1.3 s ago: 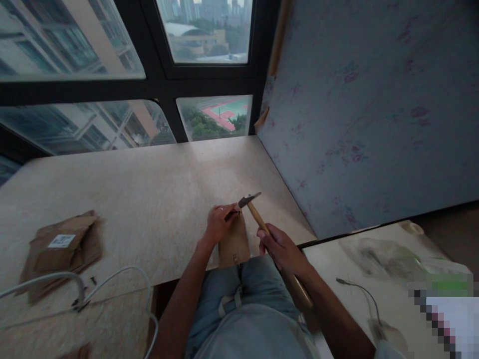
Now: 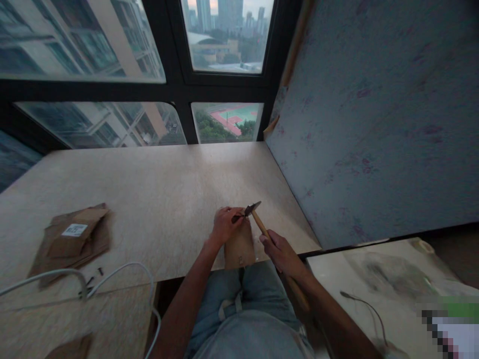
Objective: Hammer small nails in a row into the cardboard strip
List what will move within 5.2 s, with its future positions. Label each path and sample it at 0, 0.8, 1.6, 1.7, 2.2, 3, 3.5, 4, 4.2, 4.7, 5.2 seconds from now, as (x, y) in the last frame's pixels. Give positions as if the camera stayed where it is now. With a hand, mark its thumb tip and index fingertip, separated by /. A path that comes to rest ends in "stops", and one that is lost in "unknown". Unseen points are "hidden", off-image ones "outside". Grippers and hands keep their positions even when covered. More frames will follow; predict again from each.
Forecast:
wooden-handled hammer: (266, 233) (273, 236) (271, 247) (269, 247) (271, 245) (278, 244) (278, 246) (281, 246) (283, 249) (286, 255) (295, 254)
small dark nail: hidden hidden hidden hidden hidden (84, 303) (88, 305) (106, 278) (125, 263) (212, 216) (239, 214)
left hand: (241, 218)/(245, 210) (240, 218)/(244, 209) (221, 212)/(226, 207) (215, 211)/(221, 207) (187, 217)/(194, 211) (87, 310)/(86, 304) (83, 303)/(85, 303) (107, 277)/(106, 278) (127, 267)/(121, 263) (211, 219)/(206, 215) (238, 216)/(241, 211)
right hand: (261, 236)/(265, 246) (268, 237)/(270, 247) (260, 248)/(265, 252) (257, 248)/(263, 250) (258, 247)/(265, 248) (263, 252)/(271, 257) (264, 254)/(273, 261) (267, 256)/(274, 260) (270, 255)/(277, 259) (276, 254)/(280, 259) (283, 252)/(286, 259)

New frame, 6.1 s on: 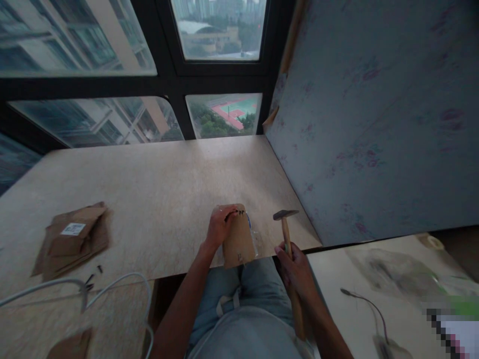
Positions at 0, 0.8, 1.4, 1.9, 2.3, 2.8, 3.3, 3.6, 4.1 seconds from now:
wooden-handled hammer: (289, 249) (279, 237) (257, 237) (260, 231) (262, 230) (269, 235) (269, 238) stops
right hand: (277, 247)/(280, 252) (269, 237)/(269, 242) (250, 237)/(253, 245) (254, 234)/(257, 242) (255, 233)/(258, 241) (263, 237)/(266, 246) stops

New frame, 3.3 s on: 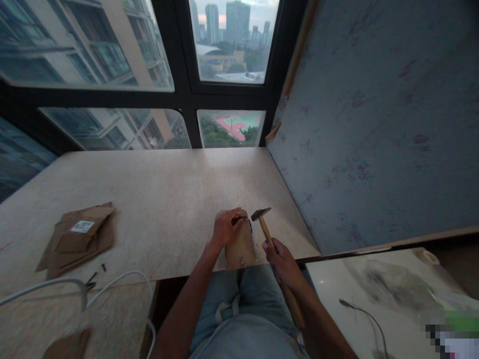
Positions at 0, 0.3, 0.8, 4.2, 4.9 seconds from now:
wooden-handled hammer: (270, 242) (270, 244) (270, 243) hidden (283, 251)
small dark nail: hidden hidden hidden (128, 263) (215, 218)
left hand: (240, 219)/(243, 209) (241, 220)/(243, 209) (240, 221)/(242, 210) (126, 258)/(126, 262) (216, 220)/(214, 217)

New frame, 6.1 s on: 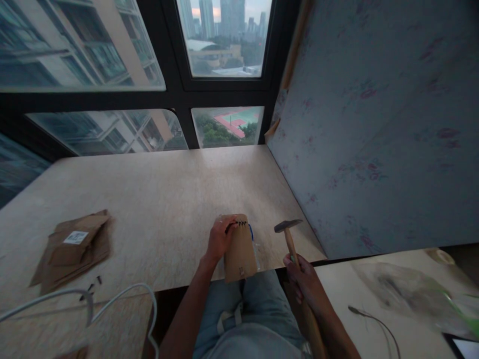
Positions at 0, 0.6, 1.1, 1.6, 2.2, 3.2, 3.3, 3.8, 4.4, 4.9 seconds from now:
wooden-handled hammer: (295, 259) (290, 253) (265, 245) (259, 245) (260, 244) (271, 248) stops
right hand: (285, 257)/(286, 263) (283, 253)/(283, 261) (259, 246)/(261, 257) (253, 248)/(256, 257) (255, 247)/(257, 256) (264, 249)/(268, 259) stops

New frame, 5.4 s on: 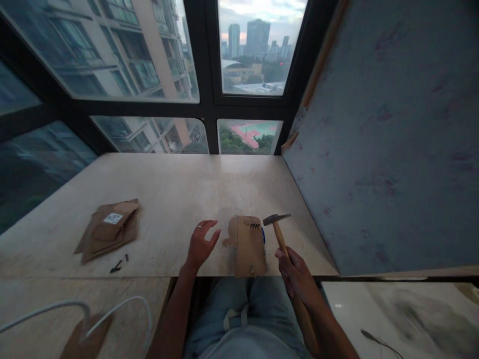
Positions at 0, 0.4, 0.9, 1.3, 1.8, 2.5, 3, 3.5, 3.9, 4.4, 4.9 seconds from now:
wooden-handled hammer: (284, 250) (286, 253) (284, 254) (283, 255) (279, 254) (287, 260) (292, 260) (292, 259) (290, 259) (282, 247) (268, 246)
small dark nail: hidden (115, 272) (115, 272) (111, 277) (133, 259) (233, 228) (248, 225) stops
left hand: (218, 230)/(218, 224) (121, 270)/(118, 265) (112, 275)/(114, 272) (111, 276)/(111, 278) (135, 258)/(133, 258) (233, 230)/(233, 224) (243, 225)/(250, 221) (245, 225)/(250, 221) (245, 225)/(250, 221) (246, 226)/(249, 219) (246, 226)/(245, 212)
right hand: (277, 251)/(280, 261) (280, 258)/(283, 266) (277, 260)/(283, 268) (275, 259)/(278, 264) (271, 257)/(274, 264) (278, 258)/(284, 269) (284, 258)/(287, 267) (284, 256)/(287, 267) (282, 256)/(286, 266) (276, 245)/(274, 252) (262, 245)/(264, 254)

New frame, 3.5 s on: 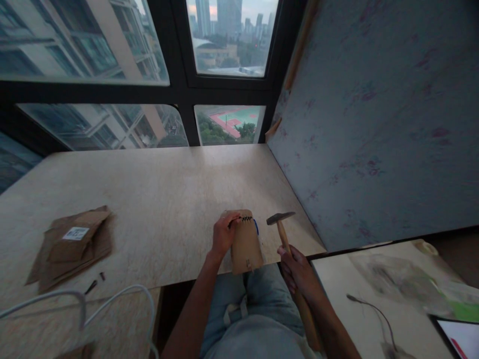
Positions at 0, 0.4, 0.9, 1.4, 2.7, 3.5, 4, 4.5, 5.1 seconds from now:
wooden-handled hammer: (287, 248) (286, 248) (278, 239) (262, 239) (275, 239) (278, 244) (268, 247) (265, 249) (268, 252)
small dark nail: (94, 284) (94, 284) (94, 284) (94, 284) (94, 284) (94, 284) (94, 284) (88, 293) (131, 265)
left hand: (237, 220)/(242, 215) (236, 220)/(241, 216) (237, 220)/(240, 213) (238, 221)/(235, 206) (239, 222)/(238, 210) (138, 258)/(129, 249) (85, 301)/(89, 294) (77, 298)/(80, 297) (126, 270)/(124, 267)
right hand: (279, 247)/(283, 257) (278, 247)/(281, 256) (271, 238)/(270, 245) (256, 240)/(259, 248) (269, 239)/(272, 249) (272, 249)/(275, 256) (262, 257)/(265, 258) (259, 259)/(264, 260) (261, 262)/(264, 261)

